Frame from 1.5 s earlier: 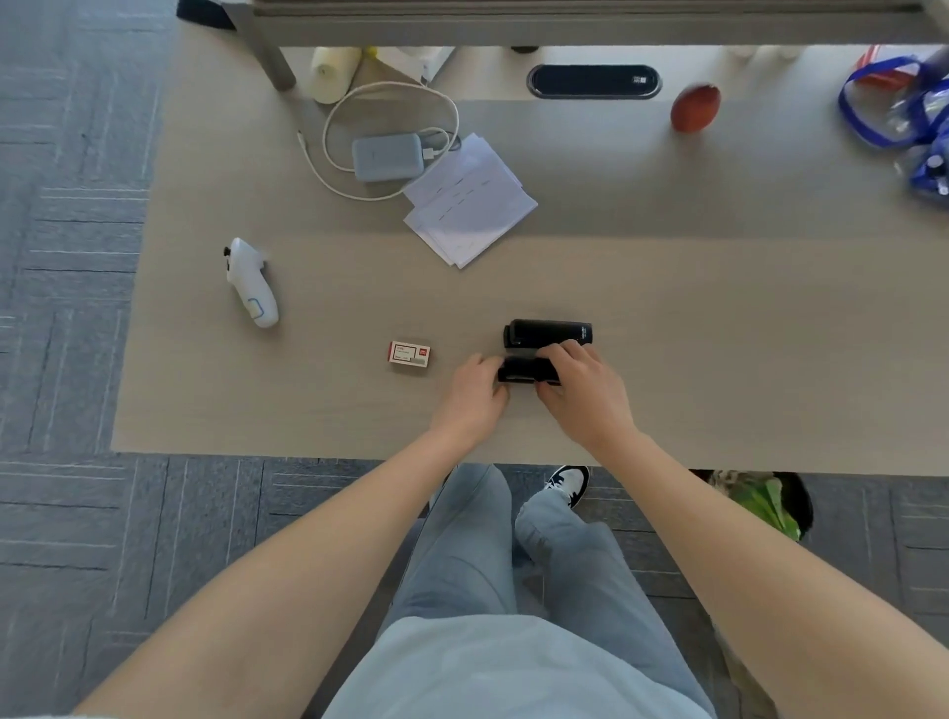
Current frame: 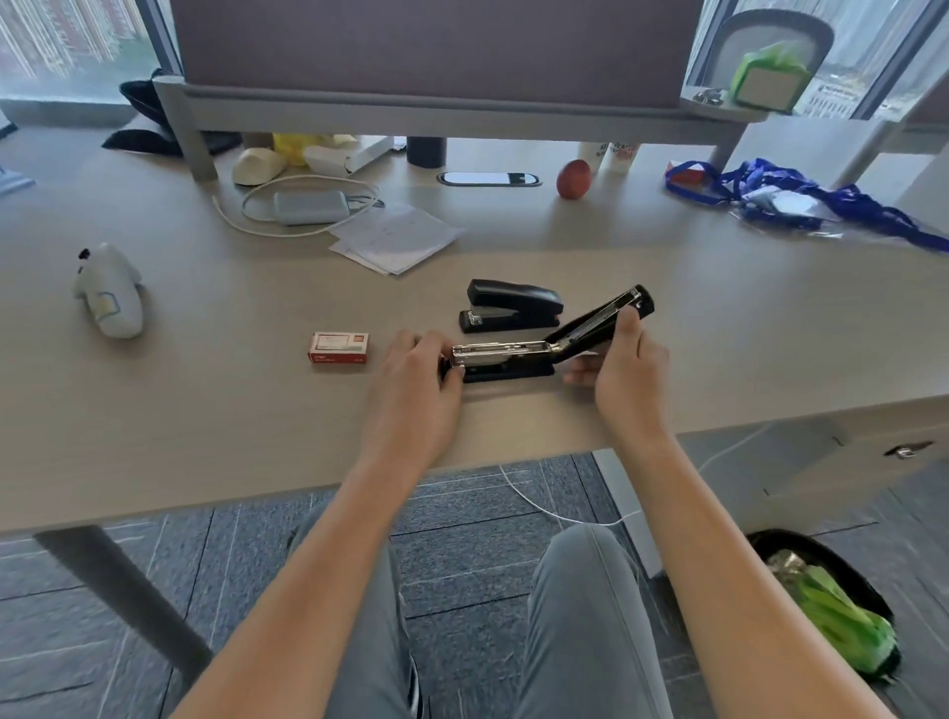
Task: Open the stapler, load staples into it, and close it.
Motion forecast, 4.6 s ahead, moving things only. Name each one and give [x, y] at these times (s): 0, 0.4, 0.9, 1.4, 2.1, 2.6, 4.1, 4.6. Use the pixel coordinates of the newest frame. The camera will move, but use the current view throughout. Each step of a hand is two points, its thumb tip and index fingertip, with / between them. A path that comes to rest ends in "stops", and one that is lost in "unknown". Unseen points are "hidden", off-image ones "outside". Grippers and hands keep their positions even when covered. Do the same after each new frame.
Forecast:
black stapler: [512, 357] [514, 361] [527, 341] [527, 341] [527, 341] [527, 341] [503, 356] [508, 355]
silver strip of staples: hidden hidden hidden hidden [374, 350] [374, 351] [512, 306] [527, 309]
left hand: [458, 365]/[454, 348] [452, 360]/[447, 341] [310, 338]/[293, 330] [320, 338]/[320, 326] [348, 366]/[352, 335] [347, 364]/[352, 338] [472, 371]/[459, 329] [470, 372]/[464, 331]
right hand: [629, 310]/[582, 341] [566, 344]/[555, 372] [376, 356]/[378, 321] [363, 362]/[353, 343] [382, 367]/[377, 337] [379, 346]/[378, 353] [521, 310]/[514, 306] [536, 315]/[535, 305]

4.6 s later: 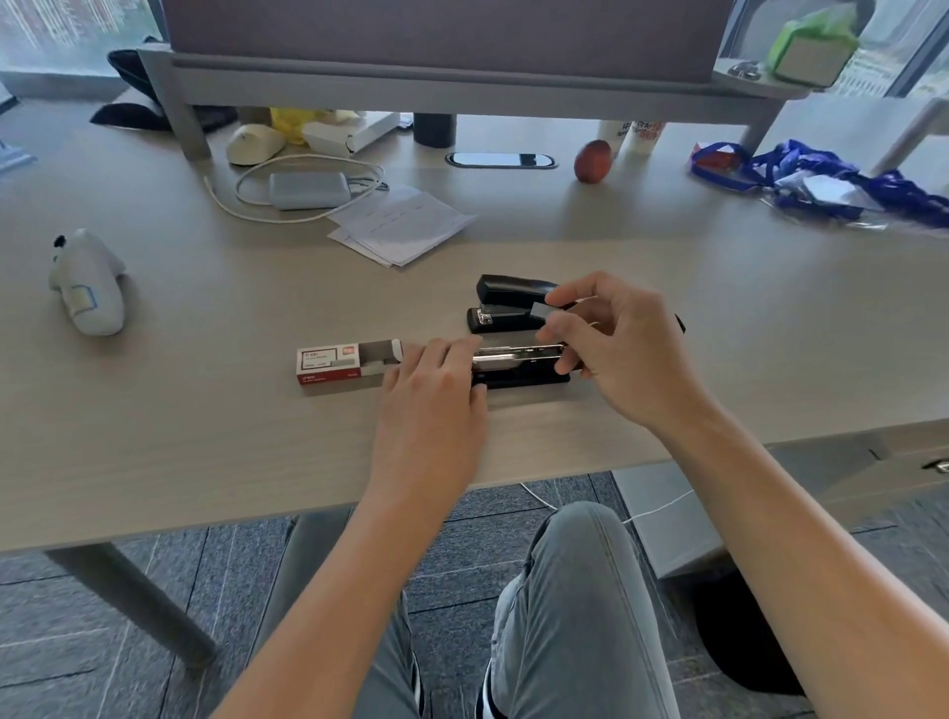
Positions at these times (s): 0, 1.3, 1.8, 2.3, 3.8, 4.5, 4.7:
black stapler: [520, 365] [522, 363] [518, 364] [515, 364] [491, 366] [529, 364] [529, 363]
silver strip of staples: [543, 311] [558, 345] [556, 347] [554, 349] hidden hidden hidden
left hand: [477, 379]/[472, 333] [455, 384]/[463, 325] [459, 384]/[450, 334] [460, 385]/[451, 336] [458, 386]/[453, 362] [458, 381]/[462, 333] [456, 383]/[461, 332]
right hand: [553, 318]/[552, 307] [560, 345]/[558, 339] [565, 345]/[553, 337] [562, 346]/[550, 340] [523, 366]/[485, 352] [627, 340]/[627, 348] [612, 317]/[615, 311]

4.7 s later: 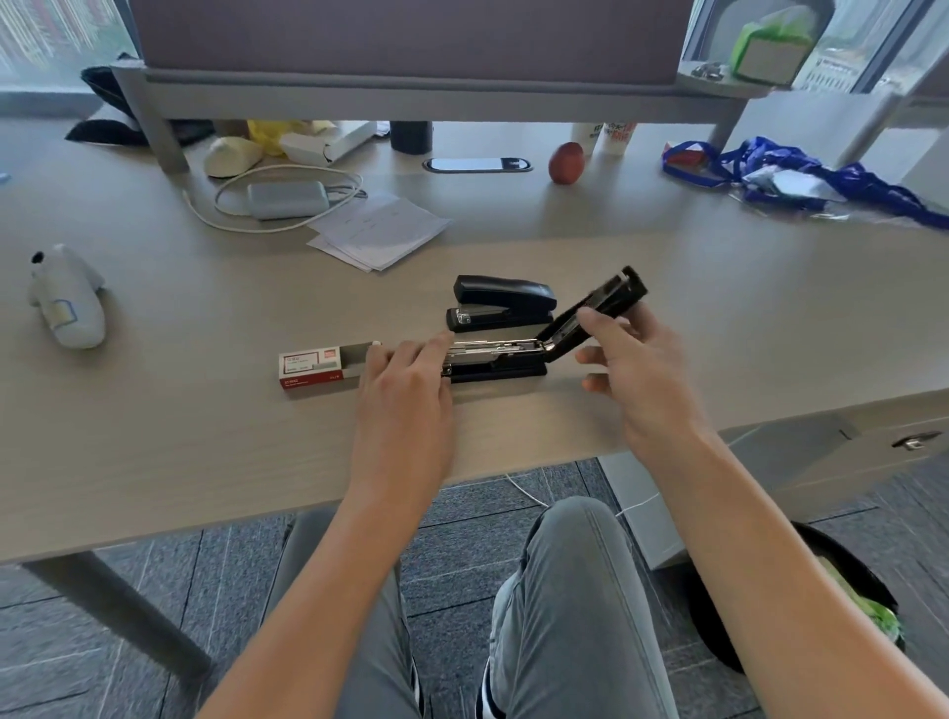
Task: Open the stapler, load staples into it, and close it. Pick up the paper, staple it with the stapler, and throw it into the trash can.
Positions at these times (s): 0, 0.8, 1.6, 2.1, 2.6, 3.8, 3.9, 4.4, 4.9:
black stapler: [504, 357] [490, 343] [464, 315] [477, 322] [579, 309] [560, 364] [565, 367] [565, 384] [552, 388]
white paper sheets: [381, 231] [381, 231] [390, 213] [408, 200] [428, 260] [439, 277] [439, 276] [479, 300] [481, 305]
left hand: [436, 381]/[439, 331] [431, 374]/[436, 285] [386, 259]/[382, 247] [357, 203]/[367, 198] [359, 241]/[378, 211] [442, 292]/[430, 270] [444, 288]/[435, 264] [481, 316]/[476, 290] [479, 321]/[468, 296]
right hand: [582, 310]/[586, 305] [488, 356]/[481, 323] [462, 285]/[465, 255] [464, 323]/[489, 313] [535, 290]/[546, 306] [576, 298]/[550, 355] [578, 301]/[549, 354] [561, 308]/[526, 367] [544, 316]/[528, 367]

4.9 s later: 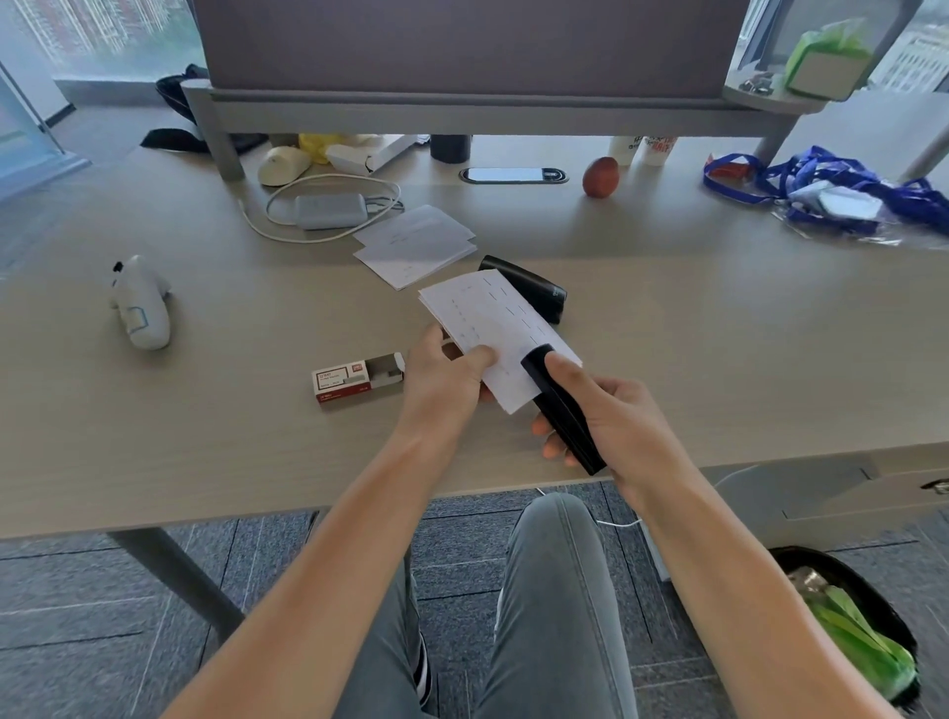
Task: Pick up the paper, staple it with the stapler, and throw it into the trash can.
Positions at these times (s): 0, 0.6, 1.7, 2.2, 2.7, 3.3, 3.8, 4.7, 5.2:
black stapler: [564, 409] [559, 406] [548, 361] stops
white paper sheets: [497, 334] [490, 333] [542, 335] [705, 405] [765, 486] outside outside [859, 616] [902, 667]
left hand: [493, 349]/[485, 323] [487, 351]/[490, 331] [496, 323]/[512, 319] [663, 316]/[673, 332] [717, 398]/[734, 410] [913, 572]/[920, 566] outside [821, 664]/[765, 634] [815, 624]/[767, 579]
right hand: [552, 352]/[536, 395] [545, 351]/[531, 402] [581, 347]/[577, 331] [747, 352]/[740, 369] [828, 431]/[807, 439] outside outside [870, 671]/[857, 673] [905, 569]/[881, 575]

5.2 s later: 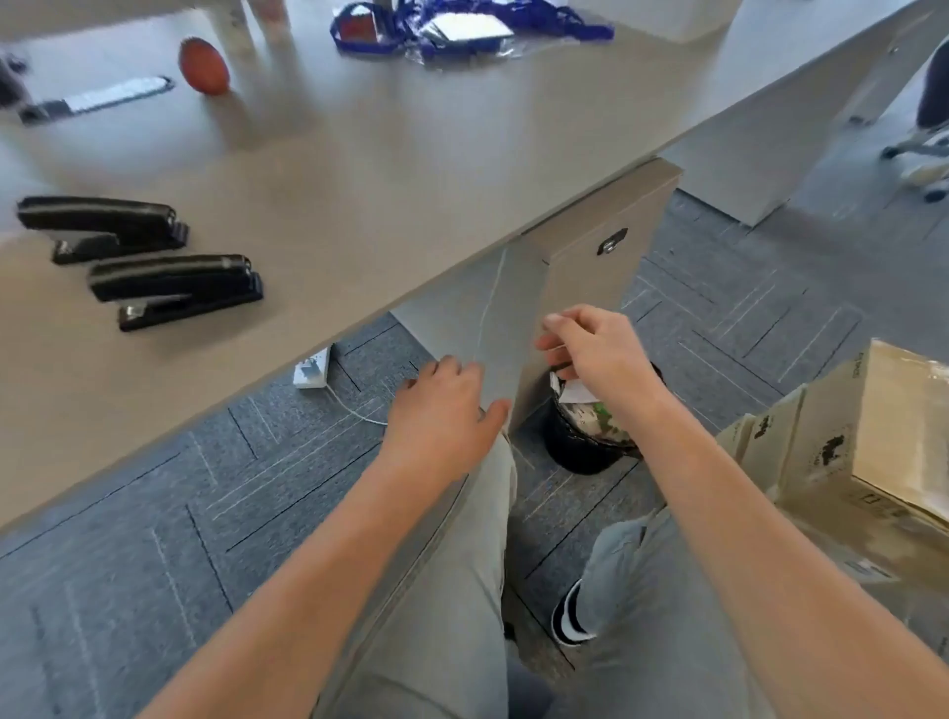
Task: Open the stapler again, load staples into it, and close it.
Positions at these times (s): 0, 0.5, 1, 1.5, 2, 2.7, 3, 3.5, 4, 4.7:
black stapler: [175, 289] [210, 282] [208, 284] [148, 272] [133, 229] [131, 199] stops
black stapler: [101, 228] [101, 228] [101, 228] [92, 213] [245, 189] [142, 272] [140, 284] [133, 291] [136, 295] [187, 293]
left hand: [505, 396]/[475, 383] [159, 299]/[140, 279] [96, 298]/[101, 241] [42, 280]/[45, 225] [52, 236]/[58, 197] [52, 302]/[54, 275] [69, 335]/[63, 323] [64, 343]/[67, 328] [81, 353]/[56, 331] [86, 350]/[46, 327]
right hand: [551, 316]/[542, 331] [247, 275]/[244, 249] [167, 205]/[174, 198] [121, 205]/[107, 191] [265, 182]/[241, 163] [159, 253]/[123, 234] [125, 266]/[105, 230] [75, 286]/[59, 258] [81, 274]/[80, 239] [222, 201]/[199, 224]

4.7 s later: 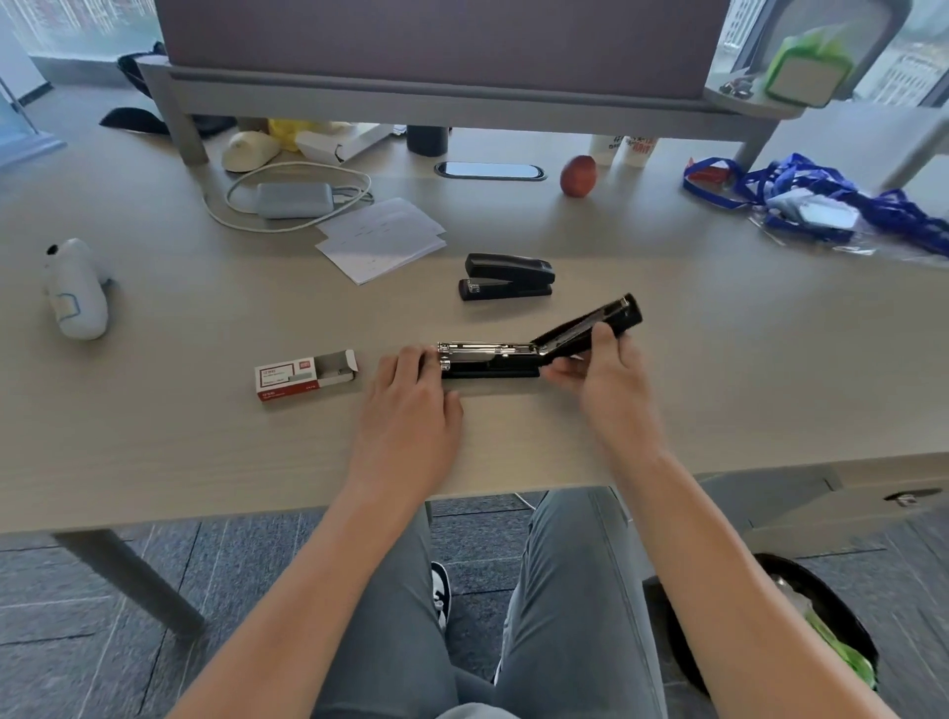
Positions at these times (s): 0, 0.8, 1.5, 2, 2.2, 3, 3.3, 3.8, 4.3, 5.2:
black stapler: [501, 357] [537, 356] [537, 356] [537, 356] [537, 356] [537, 356] [537, 356] [537, 356] [537, 356] [500, 362]
red and white staple box: [292, 378] [277, 381] [321, 370] [321, 374] [319, 375] [316, 376] [316, 375] [314, 374] [312, 375] [301, 376]
silver strip of staples: hidden hidden hidden hidden hidden [335, 369] [332, 370] [335, 368] [332, 364] [536, 320]
left hand: [447, 390]/[427, 355] [348, 395]/[349, 359] [296, 389]/[300, 351] [296, 387]/[302, 353] [296, 388]/[302, 355] [293, 392]/[301, 355] [294, 391]/[302, 356] [292, 391]/[302, 355] [292, 391]/[301, 352] [468, 380]/[446, 323]
right hand: [600, 326]/[573, 335] [417, 355]/[413, 363] [353, 376]/[336, 347] [355, 379]/[349, 347] [348, 378]/[346, 350] [347, 360]/[337, 373] [341, 363]/[324, 369] [344, 368]/[323, 366] [341, 357]/[340, 358] [531, 328]/[521, 309]

